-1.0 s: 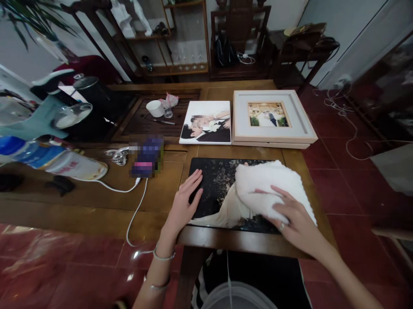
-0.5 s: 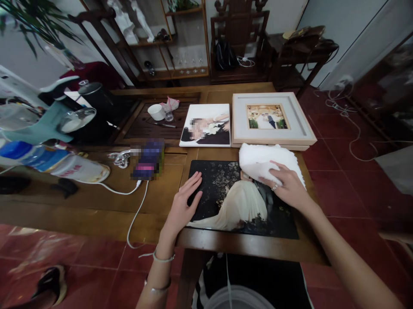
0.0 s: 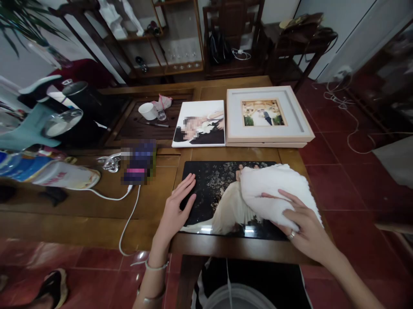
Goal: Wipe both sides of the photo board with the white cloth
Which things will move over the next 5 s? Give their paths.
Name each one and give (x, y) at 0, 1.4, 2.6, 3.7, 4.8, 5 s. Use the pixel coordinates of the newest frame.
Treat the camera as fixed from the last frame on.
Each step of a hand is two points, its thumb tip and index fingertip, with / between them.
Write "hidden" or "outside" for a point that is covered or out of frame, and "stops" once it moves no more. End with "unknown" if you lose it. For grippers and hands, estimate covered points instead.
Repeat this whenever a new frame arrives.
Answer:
white cloth: (277, 194) (268, 181) (262, 220) (232, 177) (221, 172) (229, 210)
right hand: (275, 217)/(281, 229) (261, 201)/(269, 212) (267, 258)/(261, 266) (224, 197)/(219, 198) (211, 194)/(203, 192) (224, 249)/(214, 248)

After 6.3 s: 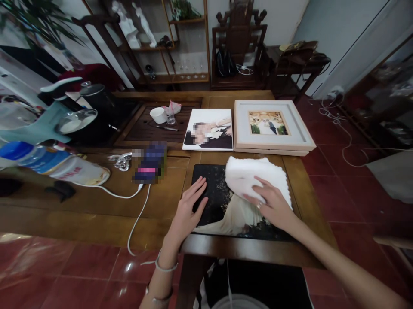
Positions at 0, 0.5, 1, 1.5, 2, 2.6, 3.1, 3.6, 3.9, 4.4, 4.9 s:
white cloth: (257, 180) (241, 170) (276, 215) (268, 173) (275, 232) (265, 189) (253, 188) (246, 217) (246, 197) (240, 207) (272, 173)
right hand: (245, 195)/(253, 206) (234, 181)/(241, 191) (280, 247)/(279, 247) (267, 183)/(273, 192) (282, 271)/(280, 263) (257, 206)/(269, 219) (246, 204)/(256, 215) (245, 246)/(240, 251) (241, 221)/(238, 226) (236, 235)/(228, 237) (260, 187)/(259, 193)

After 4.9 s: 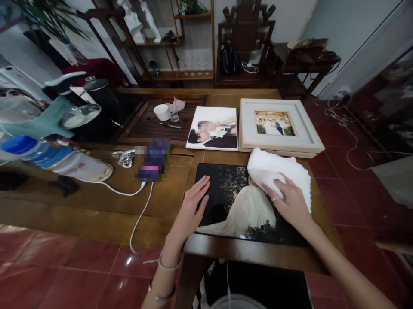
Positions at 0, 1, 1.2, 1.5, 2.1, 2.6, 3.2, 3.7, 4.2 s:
white cloth: (279, 176) (237, 173) (220, 166) (269, 173) (284, 236) (283, 172) (289, 205) (289, 210) (277, 184)
right hand: (266, 190)/(265, 196) (223, 181)/(231, 191) (207, 174)/(213, 183) (261, 180)/(266, 190) (291, 270)/(293, 268) (280, 185)/(288, 195) (291, 228)/(299, 237) (285, 233)/(297, 248) (274, 199)/(282, 209)

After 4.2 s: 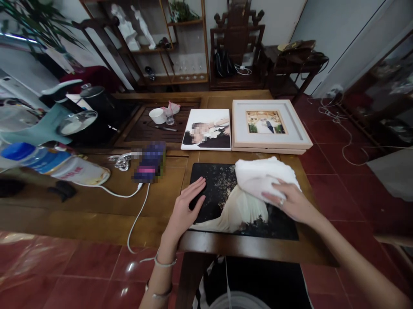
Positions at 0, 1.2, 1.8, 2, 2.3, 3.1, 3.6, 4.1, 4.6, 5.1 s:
white cloth: (267, 179) (255, 202) (245, 166) (243, 199) (260, 207) (277, 204) (229, 201) (271, 180) (214, 165) (276, 177)
right hand: (264, 193)/(273, 202) (256, 234)/(245, 238) (236, 183)/(228, 182) (239, 226)/(228, 227) (263, 235)/(256, 242) (274, 232)/(274, 240) (220, 231)/(210, 230) (262, 194)/(265, 202) (201, 174)/(201, 179) (269, 193)/(271, 200)

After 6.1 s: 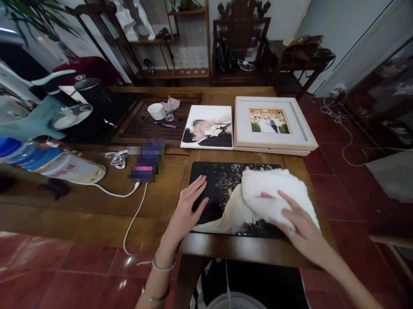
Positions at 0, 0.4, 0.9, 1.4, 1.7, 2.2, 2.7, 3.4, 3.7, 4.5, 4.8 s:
white cloth: (277, 197) (271, 212) (258, 183) (250, 193) (247, 169) (254, 193) (221, 215) (231, 168) (228, 170) (268, 236) (275, 174)
left hand: (207, 199)/(210, 182) (206, 199)/(211, 182) (207, 198)/(211, 182) (207, 199)/(211, 182) (206, 198)/(210, 181) (204, 197)/(210, 181) (174, 198)/(185, 173) (208, 202)/(212, 188) (208, 201)/(212, 187) (209, 200)/(212, 185) (209, 200)/(211, 182)
right hand: (274, 220)/(278, 229) (270, 237)/(272, 245) (250, 200)/(253, 207) (244, 210)/(248, 218) (236, 182)/(239, 189) (251, 213)/(248, 219) (218, 254)/(209, 251) (217, 174)/(218, 179) (215, 180)/(216, 186) (276, 274)/(272, 283) (269, 187)/(271, 193)

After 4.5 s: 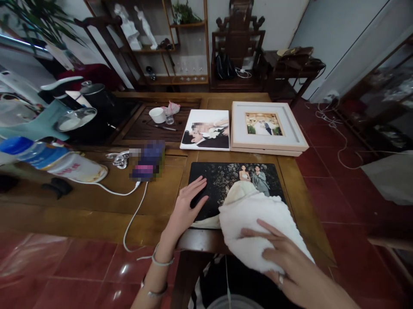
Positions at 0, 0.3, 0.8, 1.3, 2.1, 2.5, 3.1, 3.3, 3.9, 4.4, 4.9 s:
white cloth: (262, 230) (269, 172) (267, 237) (268, 169) (266, 171) (270, 190) (262, 171) (264, 174) (262, 190) (239, 216) (242, 173)
left hand: (207, 197)/(210, 183) (207, 197)/(209, 181) (204, 196)/(204, 175) stops
right hand: (270, 265)/(265, 273) (264, 184)/(265, 191) (275, 274)/(274, 281) (261, 182)/(265, 189) (263, 184)/(269, 192) (266, 211)/(273, 219) (256, 182)/(258, 189) (254, 186)/(258, 192) (257, 205)/(256, 207) (232, 240)/(229, 239) (225, 183)/(223, 182)

